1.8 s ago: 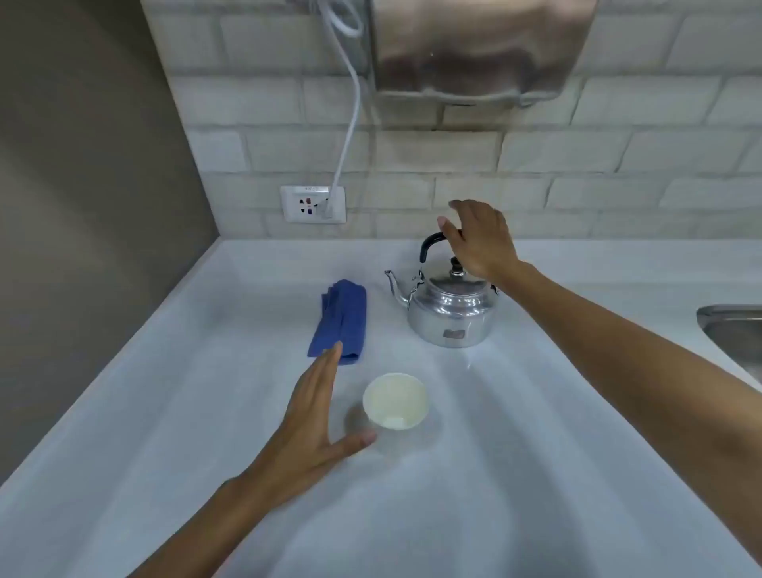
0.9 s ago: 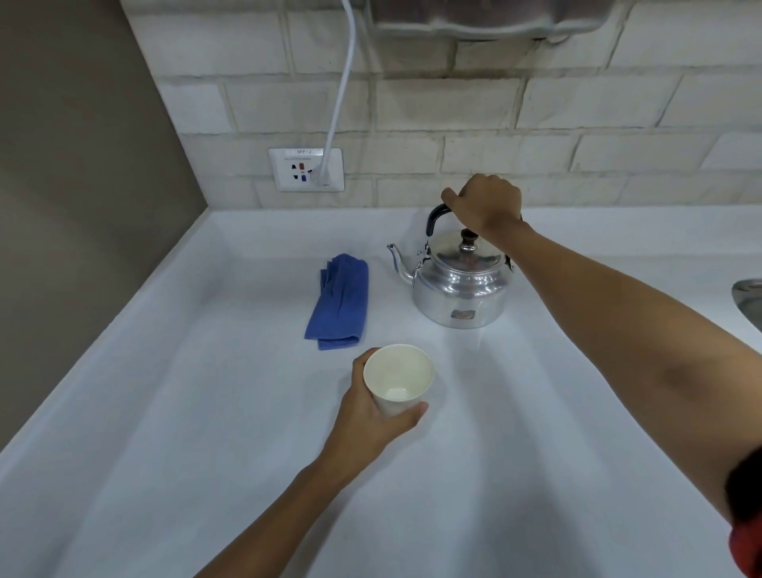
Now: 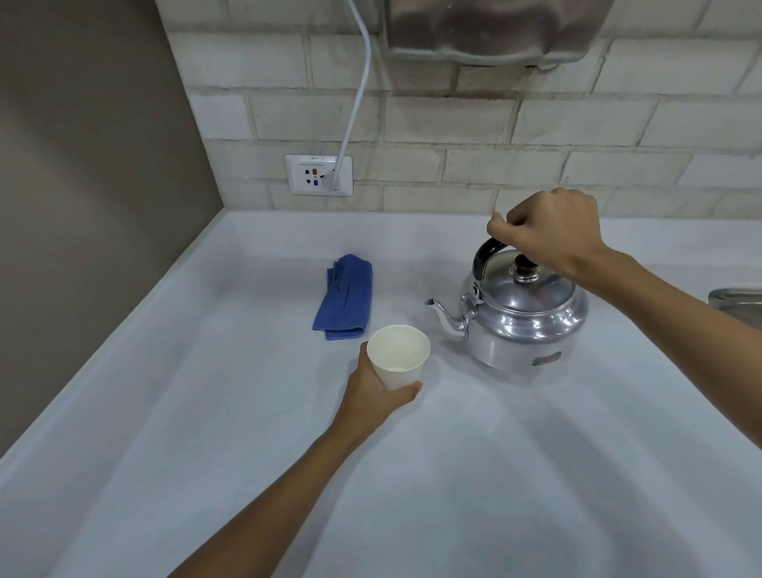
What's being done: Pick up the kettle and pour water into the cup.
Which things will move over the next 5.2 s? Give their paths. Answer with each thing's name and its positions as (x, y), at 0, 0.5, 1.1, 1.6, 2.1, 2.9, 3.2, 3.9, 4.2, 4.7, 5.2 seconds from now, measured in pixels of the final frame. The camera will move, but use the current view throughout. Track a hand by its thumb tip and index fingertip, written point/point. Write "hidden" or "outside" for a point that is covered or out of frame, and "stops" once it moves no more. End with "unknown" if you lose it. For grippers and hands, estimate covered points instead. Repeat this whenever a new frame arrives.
silver kettle with black handle: (524, 319) (520, 308) (507, 299) (510, 293) (513, 290) (520, 286) (523, 285) (529, 281) stops
right hand: (501, 215)/(534, 242) (477, 220)/(519, 241) (454, 217)/(499, 239) (453, 211)/(501, 231) (454, 208)/(502, 225) (458, 204)/(505, 222) (458, 201)/(508, 220) (458, 196)/(509, 217) stops

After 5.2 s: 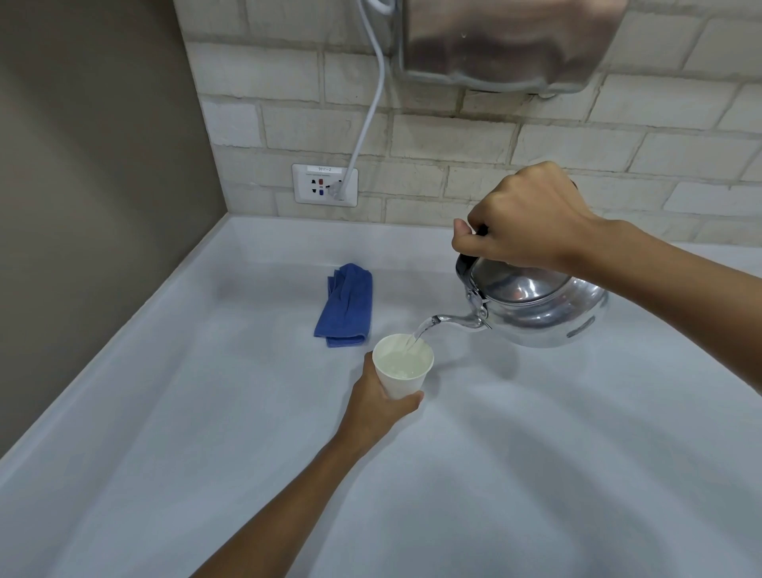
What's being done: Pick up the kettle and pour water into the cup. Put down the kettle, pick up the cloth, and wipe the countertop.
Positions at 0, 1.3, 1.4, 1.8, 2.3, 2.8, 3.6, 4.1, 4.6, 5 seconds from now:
silver kettle with black handle: (536, 292) (467, 295) (464, 292) stops
folded blue cloth: (345, 306) (345, 306) (345, 306) (345, 306) (345, 306) (351, 304) (339, 369) (350, 377) (315, 391) (281, 462)
left hand: (424, 394)/(389, 348) (427, 394)/(394, 348) (426, 395)/(397, 352) (425, 395)/(398, 352) (411, 414)/(370, 336) (354, 295)/(350, 272) (357, 362)/(375, 331) (364, 366)/(363, 332) (333, 373)/(322, 344) (302, 438)/(296, 396)
right hand: (466, 211)/(514, 231) (477, 207)/(501, 225) (471, 208)/(493, 224) (456, 214)/(473, 229) (451, 301)/(467, 277) (464, 390)/(478, 356) stops

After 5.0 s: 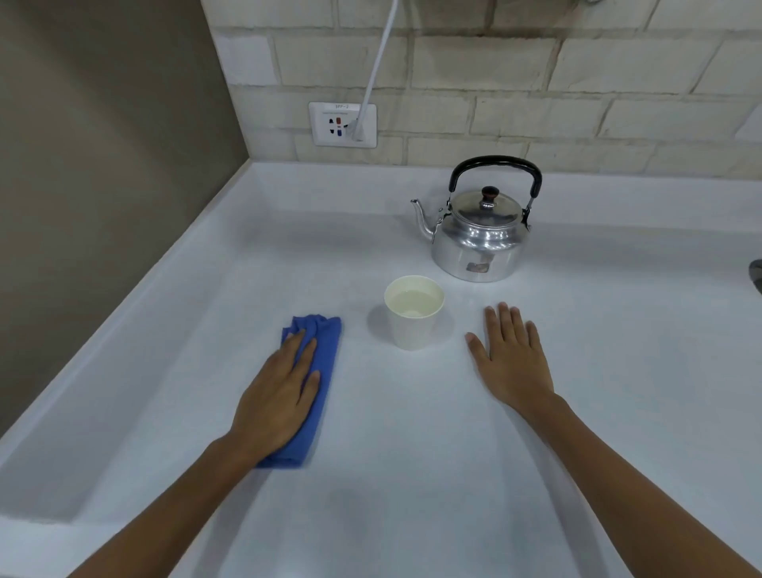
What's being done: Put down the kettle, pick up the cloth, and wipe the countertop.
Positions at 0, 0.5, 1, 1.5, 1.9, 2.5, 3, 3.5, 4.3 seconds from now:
folded blue cloth: (300, 390) (331, 432) (373, 445) (416, 439) (407, 439) (550, 371) (517, 355) (534, 347) (556, 380)
left hand: (318, 369)/(312, 332) (347, 409)/(341, 368) (390, 425)/(386, 381) (442, 423)/(433, 372) (337, 358)/(318, 325) (338, 363)/(316, 330) (340, 364)/(318, 330) (344, 362)/(319, 335) (339, 361)/(317, 328)
right hand: (473, 337)/(494, 306) (473, 336)/(494, 306) (473, 337)/(495, 306) (474, 335)/(496, 306) (378, 413)/(410, 363) (557, 360)/(560, 319) (511, 342)/(513, 304) (536, 341)/(518, 308) (553, 376)/(549, 337)

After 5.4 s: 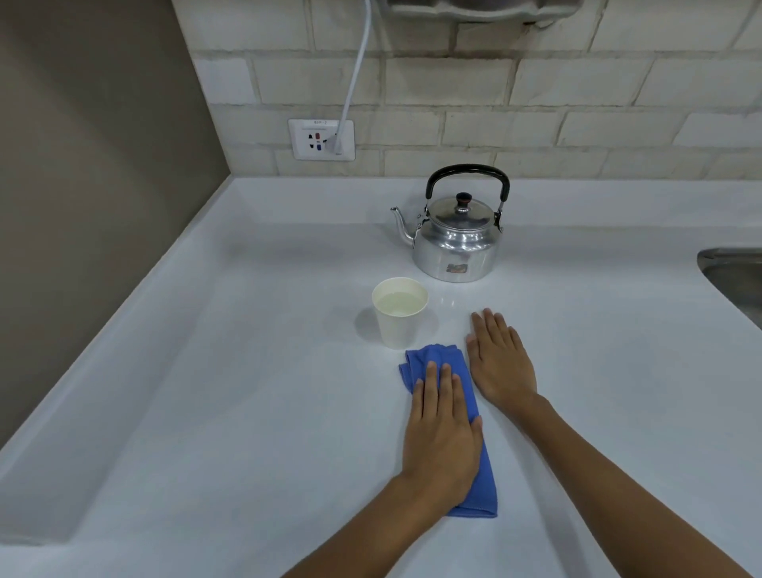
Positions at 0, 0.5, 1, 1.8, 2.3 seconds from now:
folded blue cloth: (450, 429) (303, 398) (334, 384) (352, 284) (350, 264)
left hand: (488, 449)/(460, 406) (321, 372)/(305, 342) (348, 362)/(346, 330) (367, 271)/(369, 249) (365, 251)/(364, 231)

